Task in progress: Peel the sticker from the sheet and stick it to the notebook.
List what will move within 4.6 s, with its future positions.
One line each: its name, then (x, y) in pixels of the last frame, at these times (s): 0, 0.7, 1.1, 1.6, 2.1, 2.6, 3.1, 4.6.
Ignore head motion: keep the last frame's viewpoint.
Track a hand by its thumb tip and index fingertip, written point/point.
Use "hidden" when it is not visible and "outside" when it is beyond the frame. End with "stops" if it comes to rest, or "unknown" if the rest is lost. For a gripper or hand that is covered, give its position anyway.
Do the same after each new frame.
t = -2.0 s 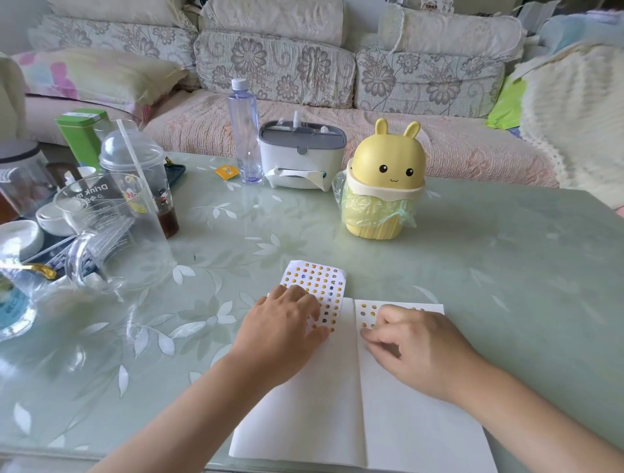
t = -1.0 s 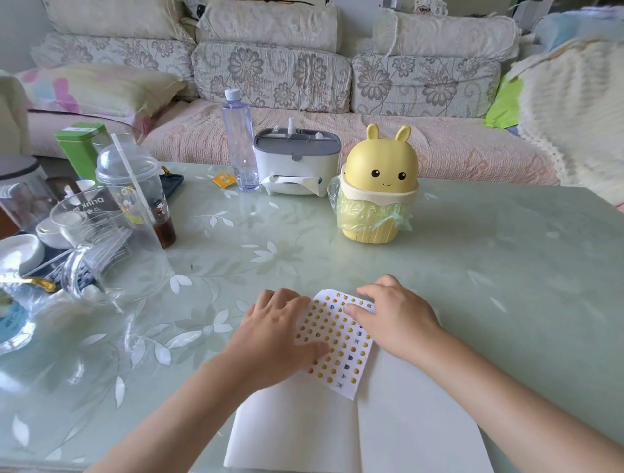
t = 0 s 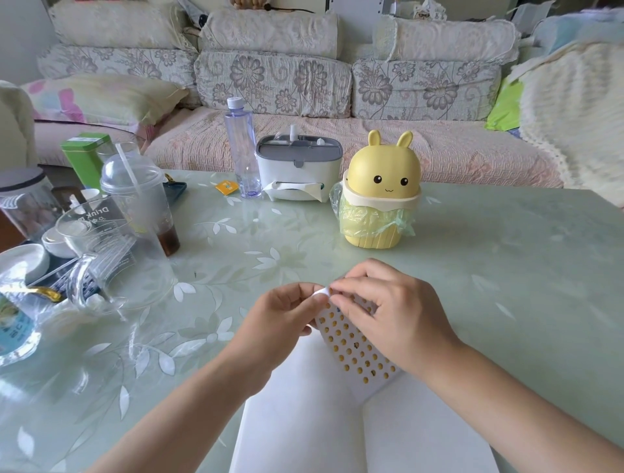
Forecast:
white emoji sticker sheet: (357, 343) (356, 326) (351, 319) (335, 340) (322, 341) (321, 340) (323, 341) (317, 303)
small round emoji sticker: hidden hidden hidden (352, 288) (374, 341) (374, 349) (374, 351) hidden
left hand: (324, 292)/(333, 306) (331, 290)/(341, 293) (336, 291)/(339, 296) (287, 290)/(299, 289) (339, 354)/(339, 316) (332, 354)/(341, 316) (336, 352)/(345, 314) (320, 320)/(334, 329)
right hand: (334, 294)/(331, 289) (341, 280)/(337, 285) (339, 281)/(336, 288) (354, 283)/(354, 293) (382, 348)/(385, 354) (383, 361)/(379, 362) (396, 373)/(383, 365) (327, 320)/(333, 329)

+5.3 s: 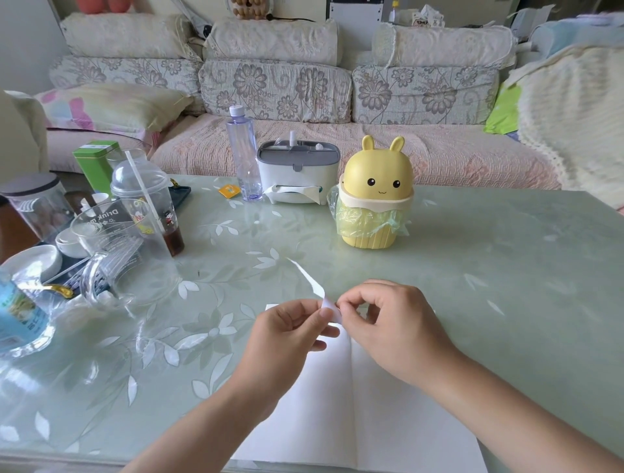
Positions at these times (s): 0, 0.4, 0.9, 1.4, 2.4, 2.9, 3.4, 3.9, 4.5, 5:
white emoji sticker sheet: (320, 294) (337, 317) (330, 311) (333, 312) (339, 315) (331, 310) (323, 300) (324, 292) (330, 297) (326, 297)
small round emoji sticker: hidden hidden (358, 301) (377, 336) (381, 344) hidden hidden hidden hidden hidden
left hand: (326, 309)/(338, 317) (323, 310)/(332, 319) (287, 312)/(293, 315) (341, 330)/(344, 312) (331, 326)/(343, 322) (299, 327)/(294, 326) (314, 315)/(320, 327) (317, 308)/(327, 324) (328, 308)/(338, 327) (326, 304)/(334, 319)
right hand: (336, 306)/(347, 319) (341, 301)/(342, 318) (360, 297)/(360, 308) (389, 333)/(393, 345) (391, 349)/(385, 349) (338, 341)/(345, 351) (335, 321)/(331, 320) (332, 312)/(329, 322) (344, 313)/(340, 327) (344, 302)/(341, 314)

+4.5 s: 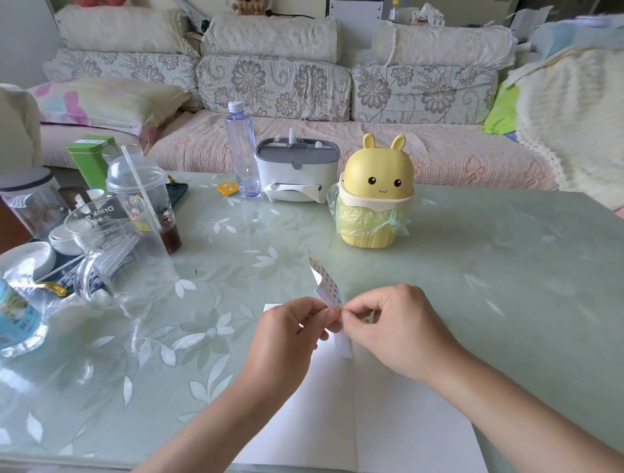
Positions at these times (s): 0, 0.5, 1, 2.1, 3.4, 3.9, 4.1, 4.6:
white emoji sticker sheet: (331, 297) (327, 297) (328, 292) (341, 300) (345, 301) (338, 298) (343, 291) (336, 291)
small round emoji sticker: hidden (340, 306) (366, 307) (388, 344) hidden hidden hidden hidden
left hand: (329, 309)/(339, 328) (327, 304)/(334, 320) (300, 322)/(296, 343) (343, 324)/(350, 309) (333, 315)/(325, 340) (327, 315)/(333, 325) (326, 312)/(335, 323) (329, 302)/(344, 313)
right hand: (345, 313)/(341, 328) (345, 303)/(342, 315) (370, 305)/(370, 315) (399, 357)/(392, 357) (366, 326)/(370, 332) (357, 320)/(361, 328) (343, 319)/(340, 314) (347, 303)/(347, 314)

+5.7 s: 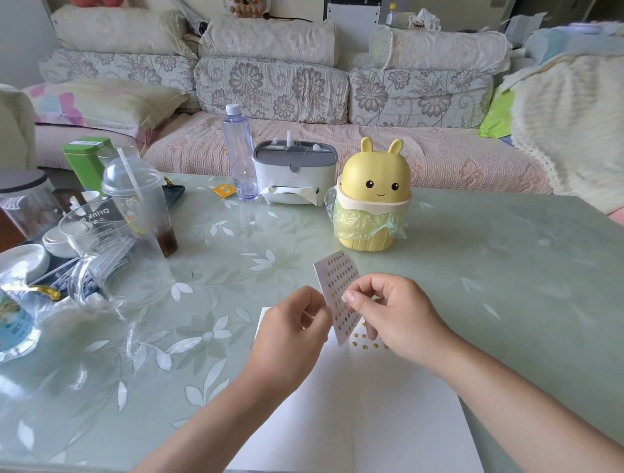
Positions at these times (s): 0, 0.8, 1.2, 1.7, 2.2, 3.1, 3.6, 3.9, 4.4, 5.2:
white emoji sticker sheet: (338, 294) (351, 307) (352, 308) (354, 308) (364, 320) (341, 297) (334, 288) (341, 281) (338, 295) (340, 312)
small round emoji sticker: (344, 297) (394, 343) (395, 348) (397, 349) hidden hidden hidden hidden hidden (396, 349)
small round emoji sticker: hidden hidden hidden hidden hidden hidden hidden hidden (354, 319) (384, 319)
left hand: (323, 308)/(328, 318) (354, 330)/(361, 315) (353, 331)/(359, 314) (356, 333)/(362, 318) (350, 360)/(353, 336) (347, 321)/(353, 335) (353, 319)/(359, 334) (355, 316)/(356, 330) (345, 326)/(350, 340) (343, 330)/(351, 317)
right hand: (350, 292)/(349, 303) (406, 339)/(411, 353) (407, 363)/(402, 363) (422, 370)/(401, 360) (358, 380)/(357, 348) (361, 323)/(361, 329) (361, 319)/(362, 330) (370, 313)/(374, 323) (355, 318)/(359, 331) (384, 322)/(387, 330)

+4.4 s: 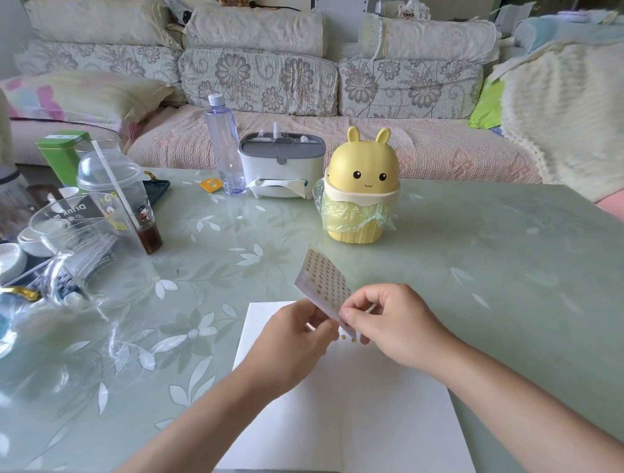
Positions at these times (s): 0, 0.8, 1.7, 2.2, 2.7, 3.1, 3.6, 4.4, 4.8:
white emoji sticker sheet: (325, 288) (328, 305) (337, 300) (343, 298) (360, 307) (355, 297) (340, 277) stops
small round emoji sticker: (341, 312) (372, 311) (394, 340) (396, 341) hidden hidden hidden hidden hidden
left hand: (332, 320)/(337, 334) (330, 323)/(339, 310) (355, 335)/(355, 317) (358, 332)/(362, 314) (367, 342)/(364, 323) (358, 320)/(366, 334) (354, 315)/(360, 323) (358, 309)/(365, 321) (351, 310)/(359, 318)
right hand: (343, 311)/(346, 323) (372, 314)/(375, 322) (397, 344)/(397, 350) (416, 364)/(397, 354) (380, 350)/(381, 346) (384, 320)/(386, 324) (370, 313)/(362, 310) (372, 306)/(372, 320) (366, 302)/(365, 314)

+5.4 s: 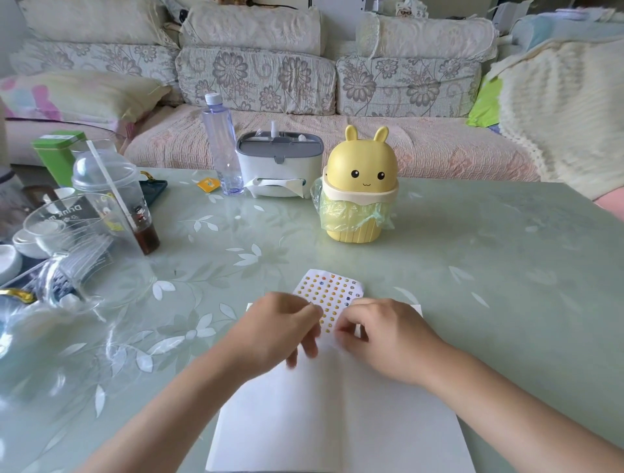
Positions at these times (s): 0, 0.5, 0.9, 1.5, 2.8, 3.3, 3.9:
white emoji sticker sheet: (328, 301) (327, 301) (342, 304) (349, 300) (332, 308) (322, 292) (320, 280)
small round emoji sticker: (380, 317) (393, 326) (403, 333) (401, 339) hidden hidden hidden
left hand: (315, 312)/(315, 336) (320, 328)/(333, 317) (339, 331)/(341, 320) (348, 326)/(351, 312) (304, 320)/(292, 305) (320, 314)/(327, 325) (324, 304)/(336, 314)
right hand: (337, 331)/(341, 335) (341, 347)/(343, 354) (410, 339)/(413, 346) (410, 350)/(408, 353) (320, 350)/(322, 319) (331, 320)/(326, 314) (331, 301)/(333, 304)

